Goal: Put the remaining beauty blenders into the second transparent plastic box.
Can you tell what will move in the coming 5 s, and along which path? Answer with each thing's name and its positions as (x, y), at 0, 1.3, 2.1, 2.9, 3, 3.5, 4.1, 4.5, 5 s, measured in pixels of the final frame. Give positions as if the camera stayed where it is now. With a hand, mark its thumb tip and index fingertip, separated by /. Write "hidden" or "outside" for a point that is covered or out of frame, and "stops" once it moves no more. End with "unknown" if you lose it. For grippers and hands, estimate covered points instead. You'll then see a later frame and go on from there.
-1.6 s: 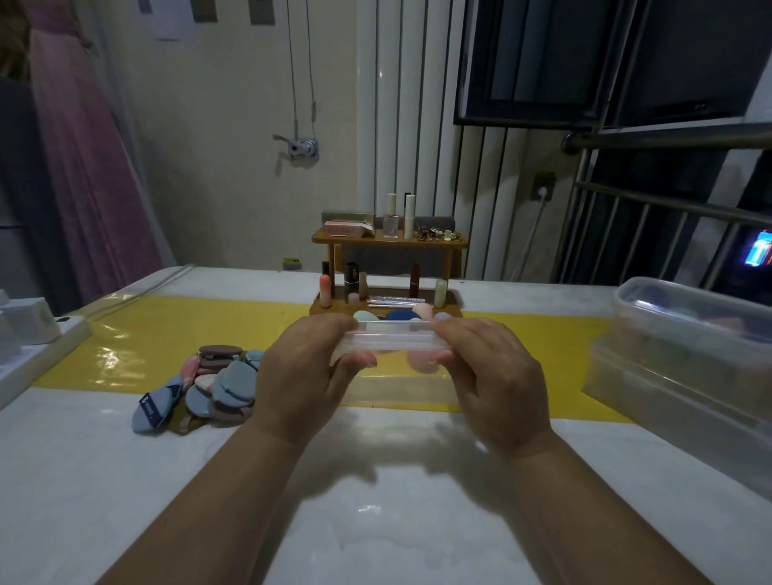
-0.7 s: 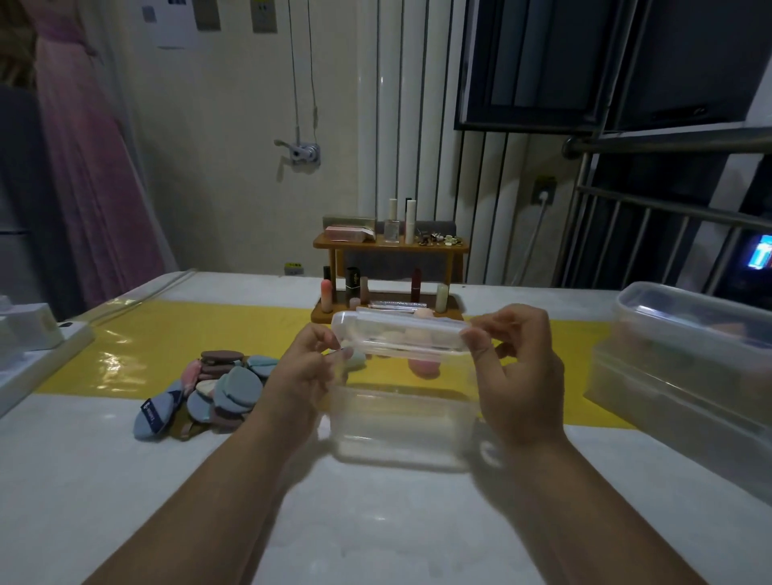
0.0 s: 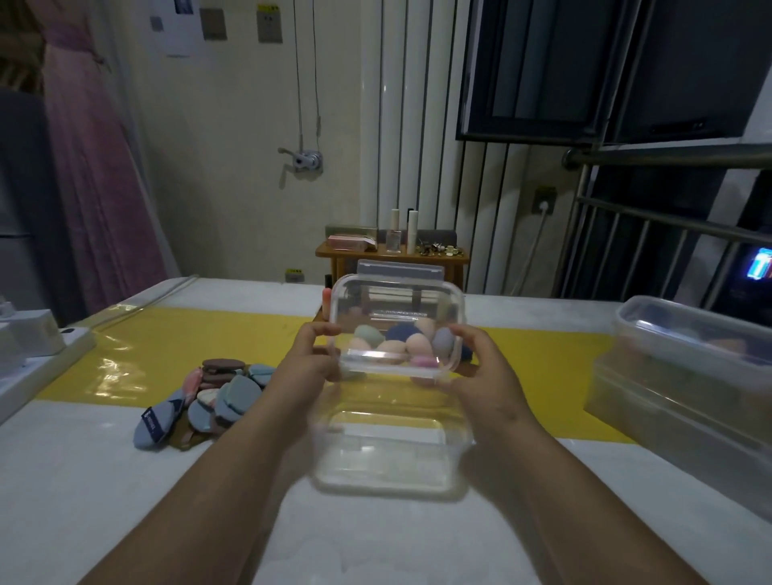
clear plastic box with hinged lid: (392, 398) (387, 391) (389, 393) (388, 393) (385, 393) (376, 384) stops
hot pink beauty blender: (423, 368) (388, 360) (339, 401) (330, 397) stops
small navy beauty blender: (466, 351) (466, 351) (466, 351) (466, 351) (466, 351) (466, 351) (461, 347) (464, 340) (391, 348)
left hand: (333, 377)/(347, 333) (323, 382)/(335, 334) (325, 382)/(336, 335) (320, 380)/(334, 334) (317, 381)/(331, 334) (309, 377)/(319, 330) stops
right hand: (417, 377)/(440, 327) (398, 343)/(382, 349) (349, 396)/(349, 392) (399, 345)/(381, 344) (421, 337)/(405, 336) (470, 366)/(462, 339) (461, 369)/(454, 342) (472, 359)/(462, 336) (389, 348)/(397, 338)

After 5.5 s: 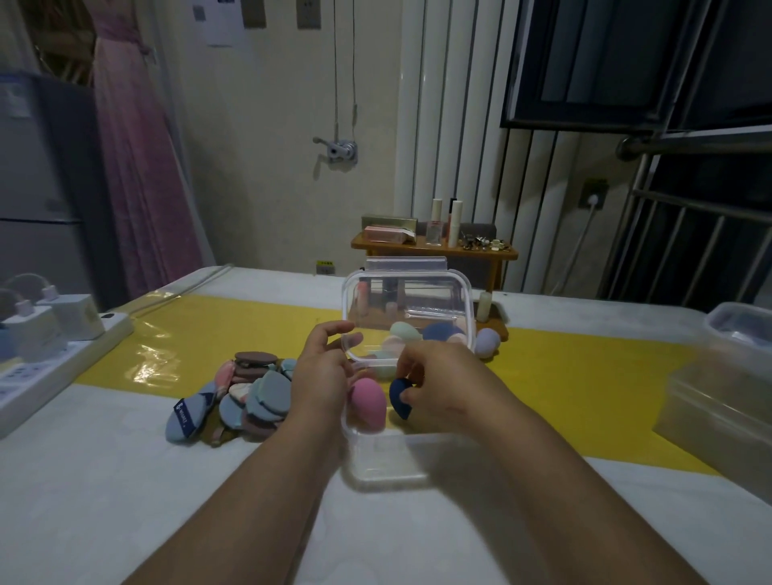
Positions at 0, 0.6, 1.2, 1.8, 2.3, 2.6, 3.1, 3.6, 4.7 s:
pale pink beauty blender: (459, 347) (459, 347) (459, 347) (459, 349) (481, 344) (471, 324) (422, 387) (418, 398) (418, 396)
right hand: (405, 388)/(395, 373) (414, 374)/(398, 368) (506, 354)/(482, 334) (468, 327)/(459, 346) (475, 343)/(489, 334) (476, 319)/(475, 311) (427, 375)/(422, 361) (424, 373)/(421, 368) (438, 350)/(435, 349)

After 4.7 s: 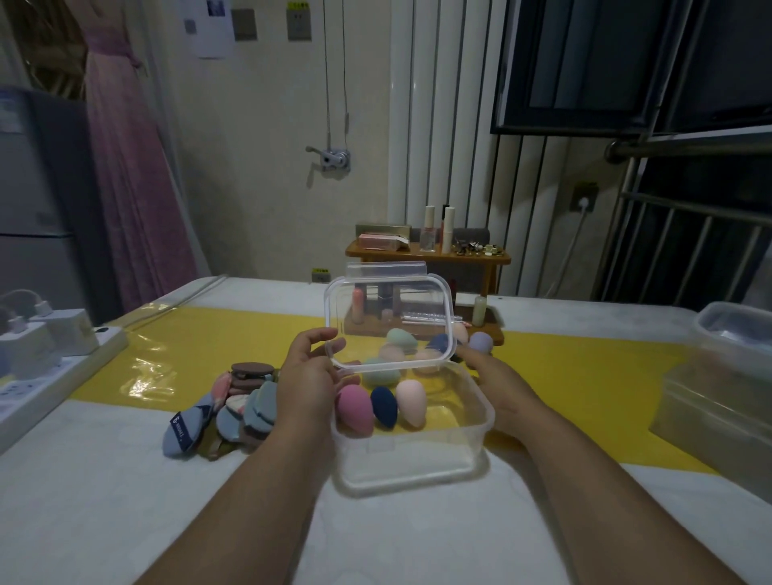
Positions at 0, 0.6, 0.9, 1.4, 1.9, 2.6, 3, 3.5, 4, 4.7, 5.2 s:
clear plastic box with hinged lid: (403, 396) (402, 396) (405, 397) (405, 397) (404, 397) (418, 397) (456, 399) stops
pale peach beauty blender: hidden (465, 365) (478, 339) (446, 389) (443, 397) (503, 409) stops
light teal beauty blender: (380, 372) (380, 372) (380, 372) (380, 372) (380, 372) (380, 372) (380, 372) (373, 382) (396, 356) (418, 420) (423, 424)
left hand: (331, 383)/(340, 333) (331, 383)/(340, 334) (334, 383)/(342, 333) (335, 385)/(343, 335) (336, 383)/(343, 334) (348, 376)/(337, 338) (348, 349)/(351, 329) (363, 384)/(364, 363) (395, 375)/(382, 348) (416, 425)/(424, 409) (421, 412)/(420, 407)
right hand: (435, 356)/(431, 355) (457, 372)/(468, 365) (471, 338)/(477, 323) (446, 385)/(450, 374) (444, 397)/(438, 373) (470, 364)/(456, 342) (497, 377)/(497, 347) (504, 379)/(504, 351) (506, 378)/(504, 349) (513, 372)/(505, 349) (516, 366)/(505, 348)

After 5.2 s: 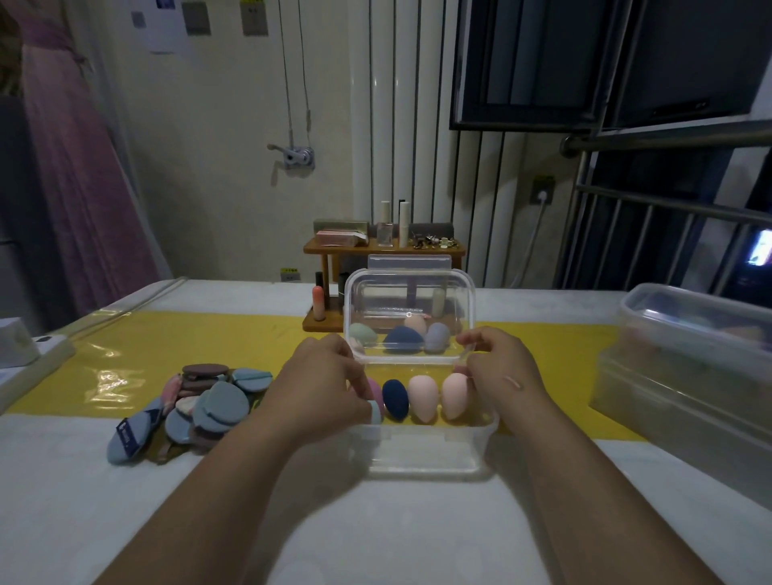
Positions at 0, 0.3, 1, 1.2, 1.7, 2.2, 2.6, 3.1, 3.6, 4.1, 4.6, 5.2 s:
clear plastic box with hinged lid: (415, 388) (415, 387) (415, 388) (415, 387) (399, 387) (362, 374) (363, 374) (371, 378) (371, 379) (370, 379) (370, 379) (356, 374)
light teal beauty blender: (372, 413) (368, 412) (364, 409) (280, 398) stops
lavender beauty blender: (437, 337) (437, 337) (437, 337) (437, 337) (437, 337) (436, 338) (446, 335) (408, 316) (356, 387) (351, 396) (350, 398) (334, 396)
left hand: (373, 401)/(371, 397) (370, 398)/(375, 389) (380, 404)/(376, 384) (380, 368)/(374, 353) (344, 368)/(349, 330) (307, 369)/(311, 327) (305, 367)/(309, 328) (311, 367)/(316, 329) (314, 366)/(317, 329) (308, 366)/(318, 330) (312, 368)/(316, 330) (296, 366)/(300, 327)
right hand: (467, 353)/(456, 336) (466, 355)/(455, 337) (466, 355)/(456, 337) (465, 356)/(456, 338) (465, 350)/(457, 343) (449, 353)/(433, 326) (456, 336)/(448, 323) (408, 333)/(426, 329) (360, 402)/(358, 372) (361, 402)/(359, 381) (372, 400)/(363, 398) (428, 336)/(423, 337)

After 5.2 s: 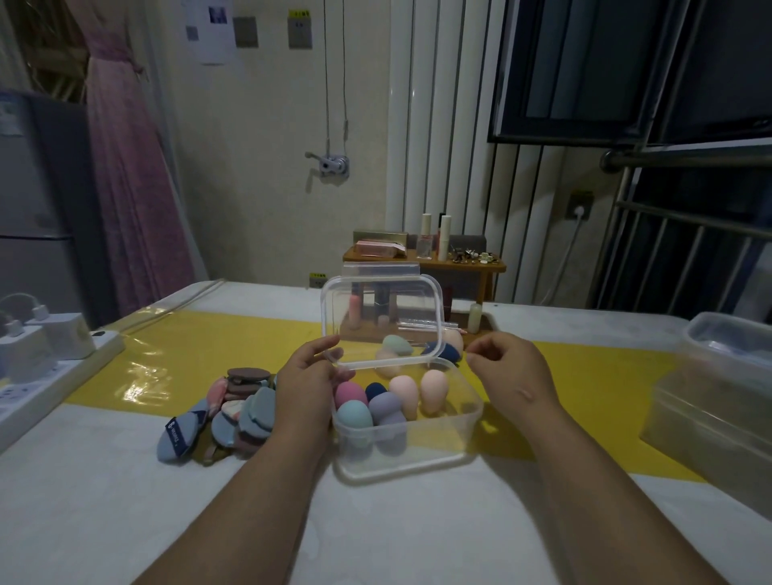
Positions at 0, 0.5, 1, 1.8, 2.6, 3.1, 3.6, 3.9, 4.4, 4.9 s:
clear plastic box with hinged lid: (397, 388) (392, 389) (395, 389) (400, 390) (399, 391) (399, 390) (392, 389) (383, 387) stops
large navy beauty blender: (444, 353) (443, 358) (479, 354) (425, 402) (421, 412) stops
peach beauty blender: (452, 339) (452, 339) (452, 339) (452, 339) (452, 339) (452, 339) (452, 339) (452, 339) (423, 347) (462, 330)
left hand: (338, 376)/(344, 338) (326, 377)/(336, 341) (327, 376)/(338, 341) (335, 375)/(345, 343) (334, 375)/(346, 344) (335, 374)/(347, 343) (326, 376)/(335, 342) (314, 376)/(325, 343) (305, 379)/(316, 337) (312, 373)/(324, 338)
right hand: (471, 354)/(465, 354) (432, 340)/(426, 345) (473, 356)/(485, 348) (430, 392)/(440, 392) (433, 405)/(433, 409) (445, 381)/(435, 382) (469, 358)/(455, 353) (460, 355)/(445, 344) (410, 360)/(410, 339) (462, 344)/(463, 333)

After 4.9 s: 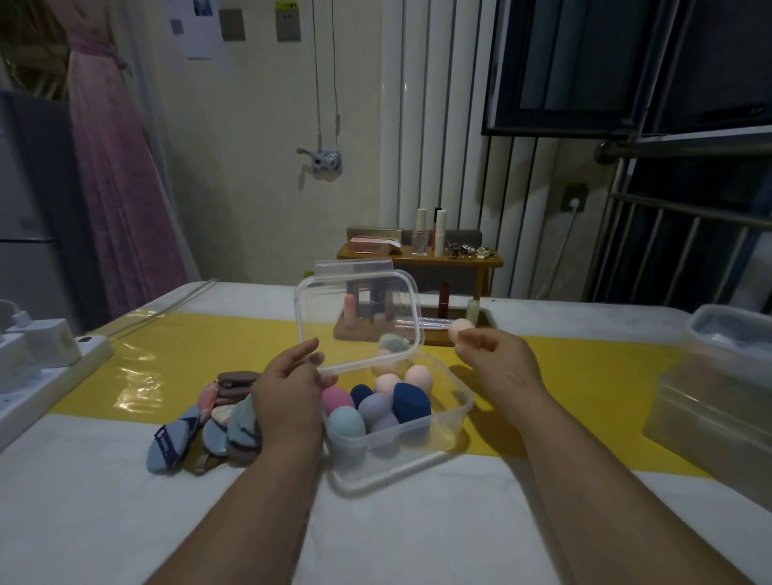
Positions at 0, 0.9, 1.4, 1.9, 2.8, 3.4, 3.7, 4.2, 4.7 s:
clear plastic box with hinged lid: (382, 390) (396, 394) (395, 394) (394, 395) (395, 395) (396, 396) (396, 394) (396, 395) (419, 397)
peach beauty blender: (462, 330) (454, 379) (452, 401) (441, 400) hidden hidden hidden (442, 408) (471, 416)
left hand: (307, 376)/(319, 340) (323, 378)/(335, 344) (323, 377)/(334, 345) (322, 377)/(334, 344) (323, 376)/(335, 345) (326, 374)/(338, 344) (325, 375)/(338, 344) (326, 376)/(338, 344) (362, 377)/(362, 357)
right hand: (461, 342)/(462, 330) (451, 376)/(448, 365) (449, 393)/(449, 387) (443, 396)/(426, 387) (426, 411)/(438, 398) (440, 412)/(440, 397) (441, 402)/(440, 397) (446, 391)/(435, 396) (478, 367)/(458, 343)

